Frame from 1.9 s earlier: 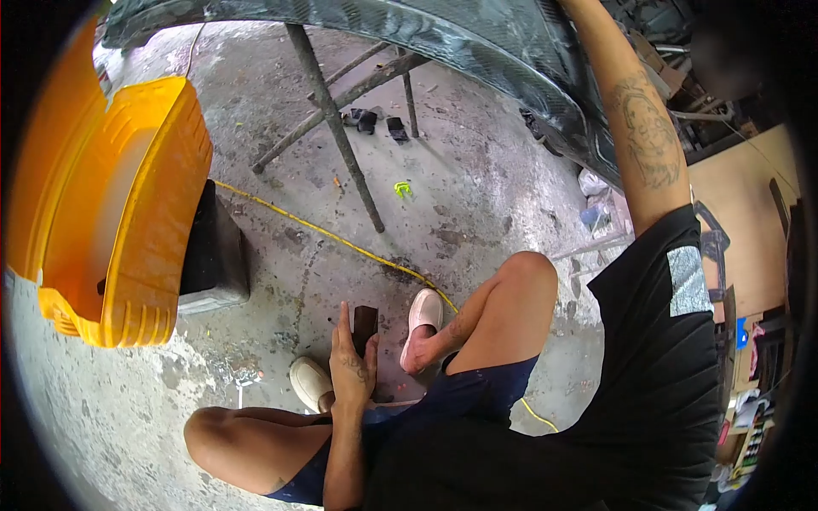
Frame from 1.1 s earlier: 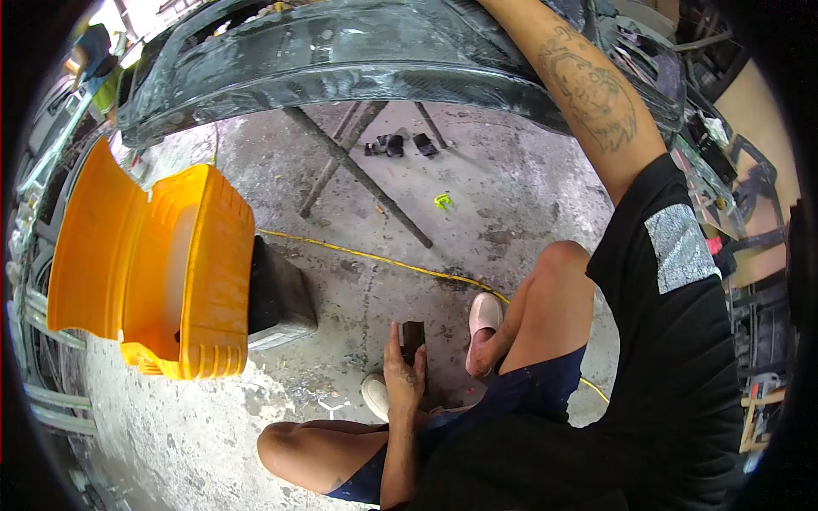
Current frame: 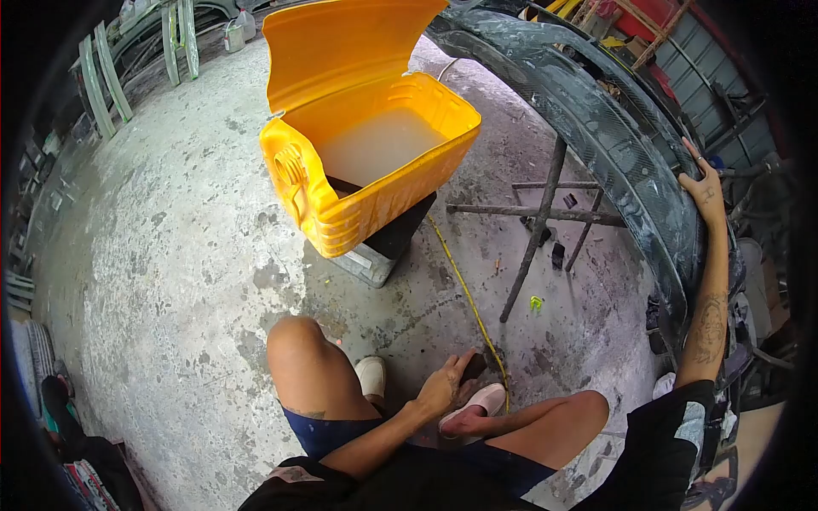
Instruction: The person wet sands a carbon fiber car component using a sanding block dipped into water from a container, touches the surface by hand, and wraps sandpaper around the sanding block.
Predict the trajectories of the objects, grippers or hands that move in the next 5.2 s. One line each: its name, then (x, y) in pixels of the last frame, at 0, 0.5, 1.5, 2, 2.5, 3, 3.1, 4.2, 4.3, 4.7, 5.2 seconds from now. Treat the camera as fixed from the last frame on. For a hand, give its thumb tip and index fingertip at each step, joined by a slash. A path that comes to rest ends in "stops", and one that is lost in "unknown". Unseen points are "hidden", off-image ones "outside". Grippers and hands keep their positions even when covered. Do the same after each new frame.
brown sanding block: (470, 368) (475, 372) (470, 383) (469, 379) (471, 378) (485, 365) (481, 361) (478, 353) (480, 353) (480, 355) (481, 360)
dark sandpaper sheet: (473, 367) (477, 370) (472, 380) (471, 379) (473, 377) (486, 365) (483, 360) (479, 352) (481, 352) (481, 353) (482, 359)
left hand: (471, 382)/(471, 348) (478, 382)/(479, 351) (472, 391)/(476, 361) (471, 388)/(475, 359) (468, 389)/(476, 359) (483, 382)/(484, 348) (483, 376)/(480, 343) (484, 366)/(477, 335) (484, 366)/(477, 334) (485, 367)/(478, 333) (485, 374)/(480, 339)
right hand: (683, 175)/(682, 137) (699, 171)/(705, 148) (621, 319)/(660, 295) (609, 316)/(651, 289) (635, 317)/(678, 305) (584, 231)/(613, 187) (525, 170)/(537, 125) (447, 84)/(450, 74) (476, 88)/(470, 57) (486, 110)/(478, 67) (567, 196)/(564, 141)

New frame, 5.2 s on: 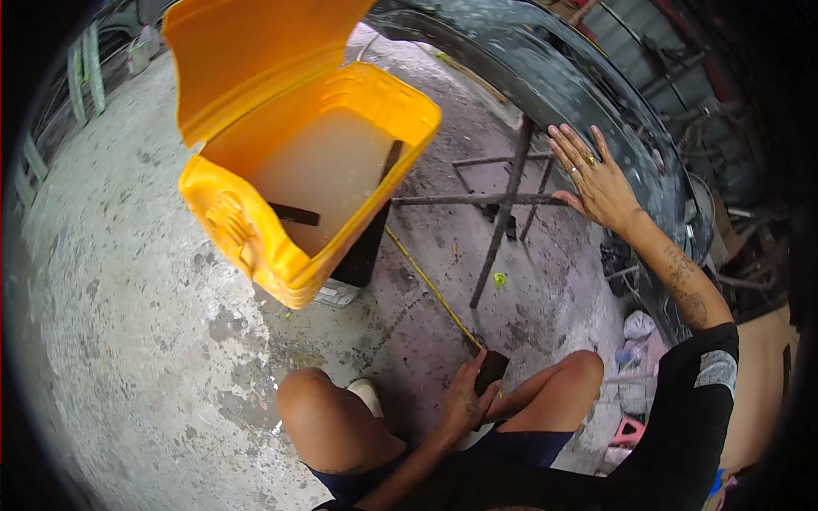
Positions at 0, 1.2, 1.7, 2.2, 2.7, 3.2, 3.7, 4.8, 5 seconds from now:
brown sanding block: (489, 373) (486, 377) (480, 380) (482, 380) (481, 381) (472, 381) (468, 377) (480, 382) (481, 382)
dark sandpaper sheet: (491, 372) (488, 376) (482, 378) (483, 378) (482, 380) (474, 379) (469, 377) (482, 380) (483, 380)
left hand: (498, 385)/(483, 352) (491, 386)/(484, 360) (484, 388)/(479, 361) (487, 388)/(480, 362) (487, 390)/(478, 364) (478, 388)/(470, 362) (473, 386)/(466, 358) (485, 389)/(478, 362) (486, 389)/(481, 362)
right hand: (556, 196)/(552, 138) (638, 311)/(653, 280) (638, 297)/(656, 266) (626, 302)/(645, 271) (651, 286)/(639, 252) (647, 284)/(646, 239) (634, 269)/(636, 235) (645, 262)/(645, 257) (657, 269)/(641, 255)

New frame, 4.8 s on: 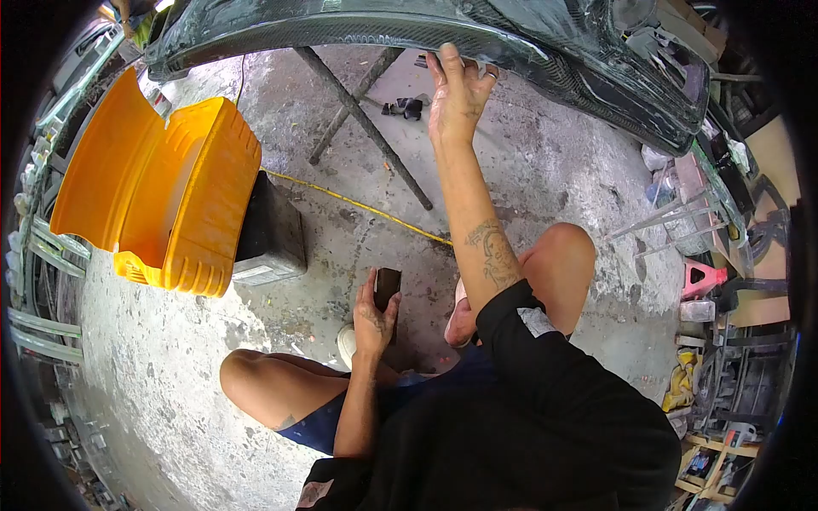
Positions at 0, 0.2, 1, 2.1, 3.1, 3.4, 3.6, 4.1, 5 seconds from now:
brown sanding block: (386, 290) (387, 290) (387, 289) (387, 289) (157, 158) (188, 182) (199, 171) (259, 127) (374, 215)
dark sandpaper sheet: (387, 287) (388, 288) (388, 286) (388, 286) (157, 154) (189, 179) (201, 168) (263, 124) (374, 204)
left hand: (396, 297)/(375, 270) (397, 295)/(376, 270) (396, 295)/(374, 270) (396, 295)/(374, 268) (163, 153)/(147, 136) (198, 178)/(190, 157) (208, 191)/(207, 173) (263, 142)/(279, 101) (368, 198)/(358, 187)
right hand: (453, 50)/(477, 46) (491, 45)/(484, 48) (417, 65)/(440, 60) (447, 34)/(446, 48) (394, 258)/(387, 232) (411, 248)/(405, 224) (404, 240)/(401, 218) (357, 185)/(341, 209) (380, 205)/(380, 202)

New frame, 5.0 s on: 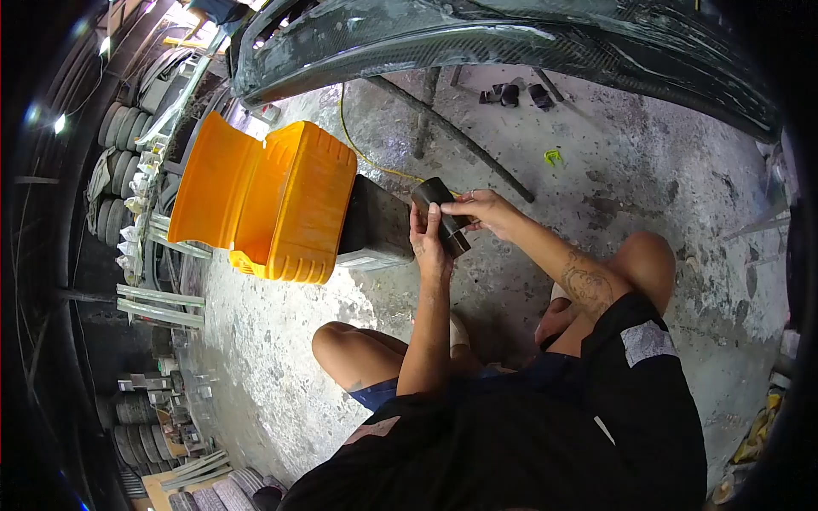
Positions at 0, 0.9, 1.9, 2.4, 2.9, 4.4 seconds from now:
brown sanding block: (441, 221) (433, 237) (396, 245) (411, 253) (423, 253) (311, 203)
dark sandpaper sheet: (442, 210) (437, 223) (425, 232) (422, 239) (429, 244) (315, 199)
left hand: (431, 206)/(427, 194) (414, 216)/(432, 205) (398, 234)/(382, 217) (413, 242)/(400, 222) (413, 238)/(416, 220) (321, 203)/(286, 185)
right hand: (446, 212)/(452, 206) (441, 215)/(441, 203) (442, 224)/(441, 207) (437, 223)/(438, 210) (434, 232)/(434, 216) (416, 223)/(423, 197)

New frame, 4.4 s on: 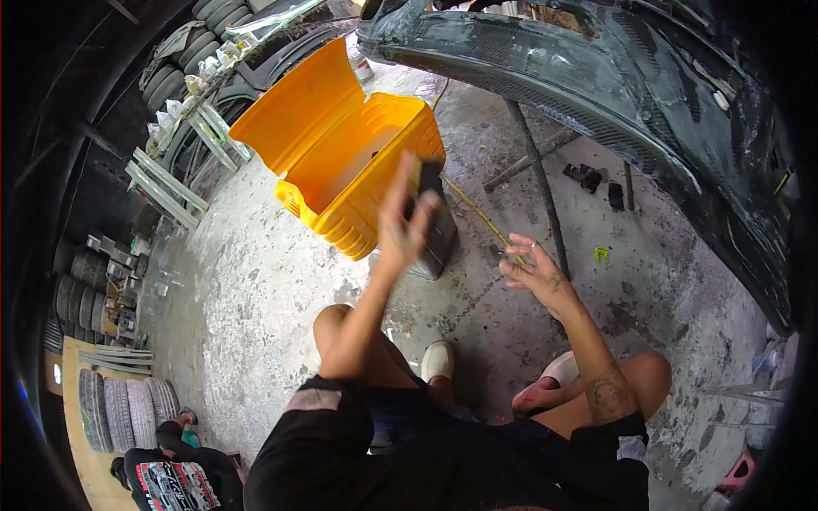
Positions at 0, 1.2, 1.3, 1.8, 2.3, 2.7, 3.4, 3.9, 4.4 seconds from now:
brown sanding block: (421, 189) (470, 211) (471, 241) (464, 104) (437, 85) (435, 85) (413, 50) (424, 30) (414, 19)
dark sandpaper sheet: (427, 188) (471, 211) (472, 241) (466, 101) (438, 82) (435, 82) (414, 46) (426, 26) (417, 15)
left hand: (430, 195)/(405, 156) (457, 218)/(469, 201) (470, 246)/(473, 227) (478, 113)/(433, 87) (462, 97)/(420, 76) (464, 94)/(425, 75) (426, 55)/(381, 38) (439, 37)/(392, 14) (431, 22)/(387, 2)
right hand: (505, 263)/(512, 240) (499, 19)/(506, 1) (493, 19)/outside (486, 29)/(512, 10) (472, 28)/(505, 27) (474, 27)/(506, 26) (480, 9)/outside outside outside

